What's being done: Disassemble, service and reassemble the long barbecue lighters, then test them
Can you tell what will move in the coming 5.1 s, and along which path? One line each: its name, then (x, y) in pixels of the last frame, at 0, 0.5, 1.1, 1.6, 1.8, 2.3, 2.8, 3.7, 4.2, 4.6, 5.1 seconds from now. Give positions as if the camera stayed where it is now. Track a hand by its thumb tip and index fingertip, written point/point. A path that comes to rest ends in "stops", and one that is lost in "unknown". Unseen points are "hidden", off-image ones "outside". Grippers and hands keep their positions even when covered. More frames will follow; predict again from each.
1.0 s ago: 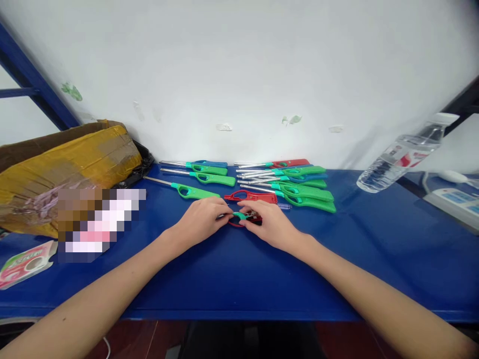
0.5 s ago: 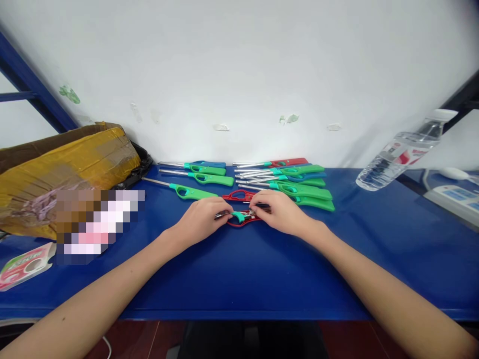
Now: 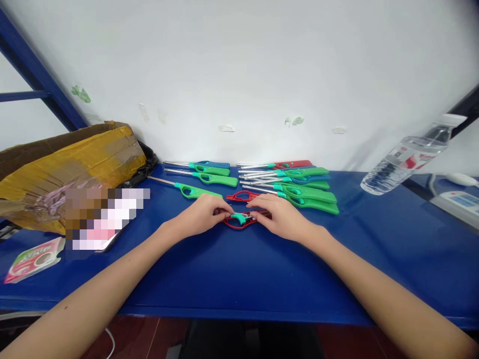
left hand: (228, 214)/(235, 217) (232, 212)/(235, 216) (230, 210)/(235, 211) (228, 211)/(234, 213) (228, 212)/(235, 215) (229, 218)/(237, 220) (236, 232)/(237, 222) (239, 230)/(246, 225) (239, 230)/(246, 226) (240, 229)/(247, 226) (235, 225)/(242, 218)
right hand: (252, 215)/(245, 211) (243, 224)/(236, 218) (243, 223)/(235, 217) (243, 223)/(239, 218) (243, 223)/(238, 219) (244, 223)/(237, 218) (249, 222)/(240, 221) (258, 215)/(245, 212) (262, 224)/(254, 218) (260, 222)/(253, 217) (263, 224)/(255, 220)

